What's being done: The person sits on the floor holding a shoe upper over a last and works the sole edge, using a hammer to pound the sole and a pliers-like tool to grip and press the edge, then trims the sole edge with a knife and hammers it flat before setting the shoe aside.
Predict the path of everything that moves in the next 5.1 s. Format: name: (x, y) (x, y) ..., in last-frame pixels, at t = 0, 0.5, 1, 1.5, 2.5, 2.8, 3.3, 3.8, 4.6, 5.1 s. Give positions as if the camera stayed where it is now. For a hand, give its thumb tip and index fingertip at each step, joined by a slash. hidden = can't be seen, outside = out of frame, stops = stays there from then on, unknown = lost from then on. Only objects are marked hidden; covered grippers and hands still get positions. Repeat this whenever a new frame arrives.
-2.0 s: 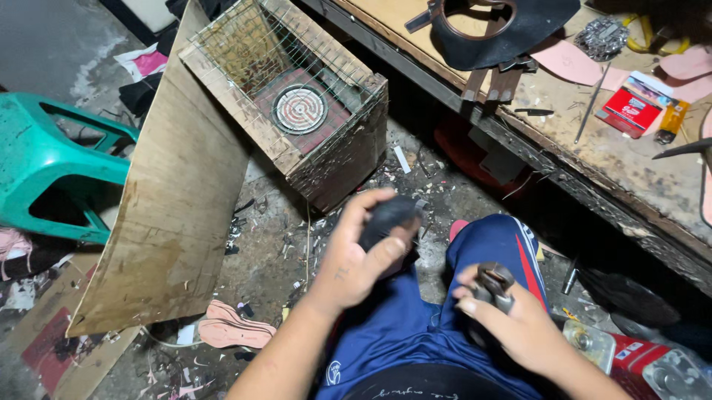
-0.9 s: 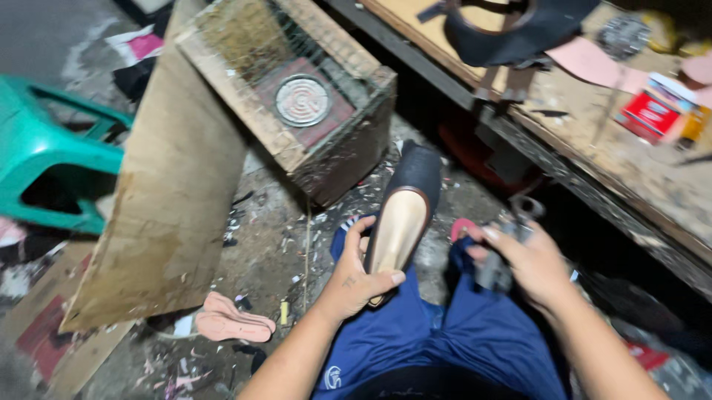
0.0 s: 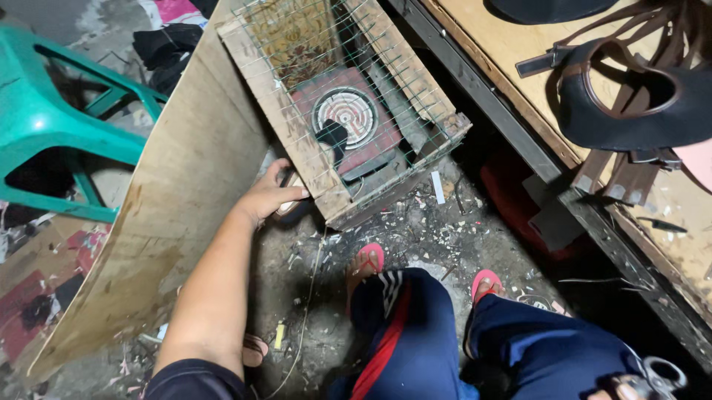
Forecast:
black shoe on a last: (308, 176) (331, 155) (323, 155) (307, 287) outside outside outside outside outside outside
metal pincer pliers with grey handles: hidden hidden (675, 387) (472, 345) outside outside outside outside outside outside
left hand: (312, 190)/(299, 157) (331, 172)/(331, 145) (321, 174)/(305, 144) (308, 335)/(289, 283) outside outside outside outside outside outside

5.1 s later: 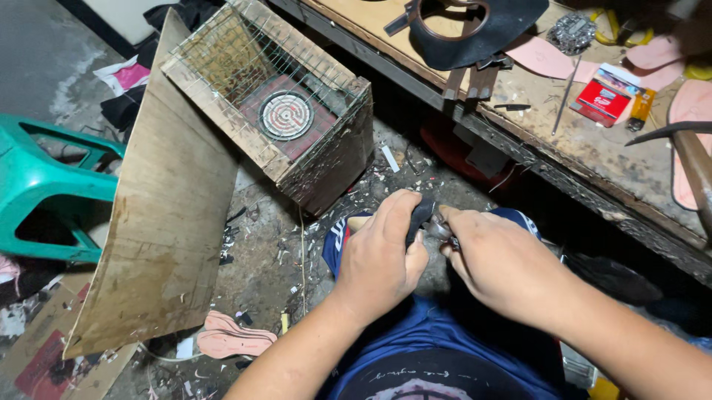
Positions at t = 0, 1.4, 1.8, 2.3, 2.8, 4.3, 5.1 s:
black shoe on a last: (418, 219) (418, 221) (445, 228) (463, 228) (459, 221) (461, 231) (444, 234)
metal pincer pliers with grey handles: (443, 231) (442, 249) (461, 259) (481, 259) (478, 244) (476, 254) (448, 293)
left hand: (421, 240)/(414, 196) (422, 219)/(431, 207) (448, 225)/(445, 207) (461, 233)/(461, 212) (461, 224)/(462, 207) (462, 237)/(464, 216) (439, 221)/(441, 207)
right hand: (447, 253)/(441, 213) (440, 284)/(453, 255) (457, 289)/(471, 270) (478, 282)/(473, 255) (468, 252)/(479, 239) (465, 260)/(477, 259) (432, 298)/(423, 297)

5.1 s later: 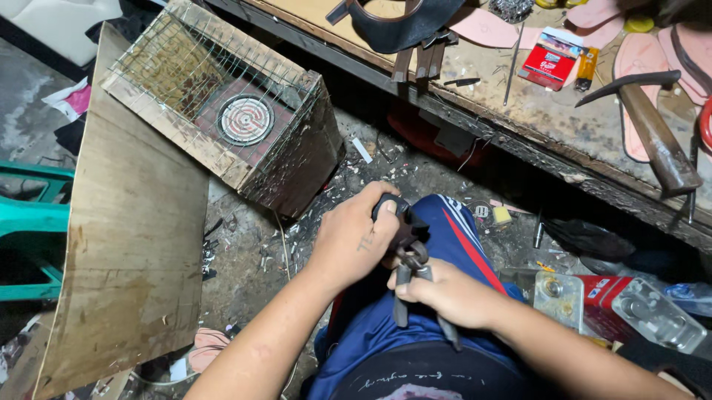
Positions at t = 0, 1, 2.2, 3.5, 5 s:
black shoe on a last: (400, 220) (414, 228) (399, 225) (391, 223) (392, 230)
metal pincer pliers with grey handles: (416, 278) (440, 256) (418, 251) (398, 258) (405, 270)
left hand: (392, 207)/(395, 192) (418, 237)/(415, 213) (397, 231)/(396, 212) (381, 231)/(379, 215) (379, 243)/(376, 220)
right hand: (400, 286)/(393, 286) (430, 262)/(436, 259) (405, 258)/(412, 258) (398, 269)/(405, 254) (401, 282)/(397, 277)

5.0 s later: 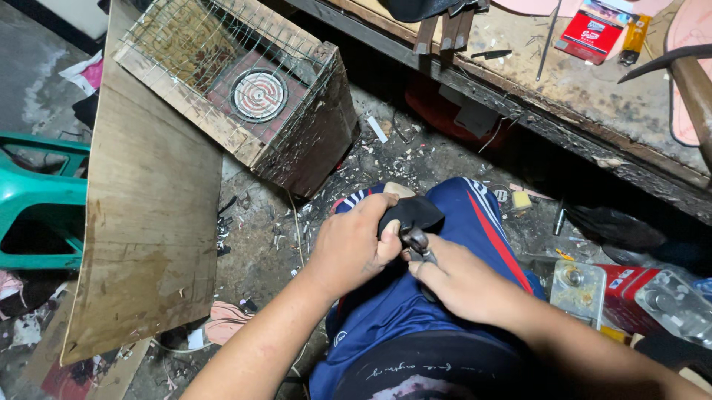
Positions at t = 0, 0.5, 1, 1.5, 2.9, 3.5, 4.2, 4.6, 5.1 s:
black shoe on a last: (409, 213) (411, 210) (401, 208) (397, 211) (392, 212) (386, 211) (380, 209) (385, 208) (387, 212)
metal pincer pliers with grey handles: (422, 256) (421, 244) (411, 243) (397, 243) (397, 255) (380, 251) (380, 283) (392, 256) (385, 254)
left hand: (395, 227)/(393, 202) (402, 227)/(402, 201) (387, 221)/(389, 201) (378, 226)/(377, 206) (370, 230)/(357, 218) (364, 223)/(352, 212) (355, 214)/(348, 210) (365, 220)/(354, 216) (372, 232)/(358, 219)
right hand: (416, 268)/(413, 262) (413, 252)/(419, 240) (408, 262)/(413, 257) (399, 264)/(405, 255) (394, 269)/(392, 265) (383, 268)/(384, 256) (379, 301)/(385, 291) (386, 266)/(391, 270) (383, 269)/(393, 267)

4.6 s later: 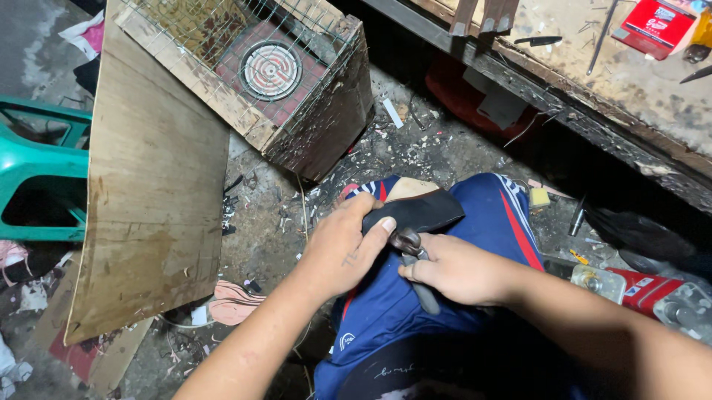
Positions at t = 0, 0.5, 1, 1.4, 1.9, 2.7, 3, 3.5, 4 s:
black shoe on a last: (411, 210) (412, 215) (401, 217) (438, 254) (445, 243) (447, 248) stops
metal pincer pliers with grey handles: (416, 264) (408, 259) (482, 307) (505, 330) stops
wooden-handled hammer: (699, 73) (699, 73) (699, 73) outside outside (530, 207) (537, 196) (594, 160) (569, 220)
left hand: (388, 223)/(375, 216) (395, 236)/(379, 220) (388, 236)/(372, 212) (447, 201)/(451, 188) (452, 146)/(473, 178) (456, 148)/(473, 176) (452, 142)/(472, 176) (446, 140)/(474, 176) (447, 167)/(464, 177)
right hand: (405, 271)/(410, 274) (400, 271)/(411, 269) (479, 336)/(470, 290) (695, 153)/outside (659, 200)/(654, 194) (517, 243)/(531, 247) (518, 228)/(534, 224) (512, 203)/(517, 211) (526, 250)/(534, 254)

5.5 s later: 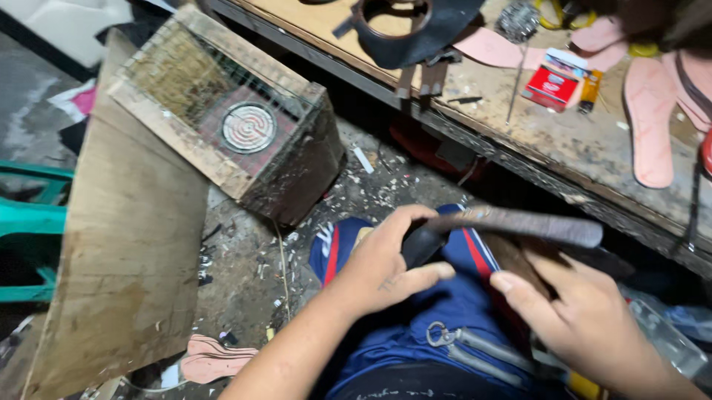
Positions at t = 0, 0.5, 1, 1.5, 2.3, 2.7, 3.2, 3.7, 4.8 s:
black shoe on a last: (414, 247) (418, 243) (417, 242) (415, 245) (435, 260) (434, 262) (431, 267) (392, 278) (378, 230)
wooden-handled hammer: (517, 258) (541, 279) (570, 301) (533, 277) (566, 226) (616, 175) stops
left hand: (441, 270)/(432, 218) (429, 248)/(441, 214) (428, 241)/(440, 222) (426, 246)/(436, 229) (433, 272)/(419, 237) (420, 280)/(419, 236) (402, 256)/(411, 216) (382, 286)/(396, 255) (349, 223)/(369, 203)
right hand: (502, 285)/(507, 256) (530, 294)/(528, 282) (509, 297)/(513, 281) (522, 294)/(533, 293) (539, 247)/(565, 235) (599, 190)/(624, 169) (457, 314)/(444, 285) (469, 339)/(470, 314) (422, 298)/(420, 287)

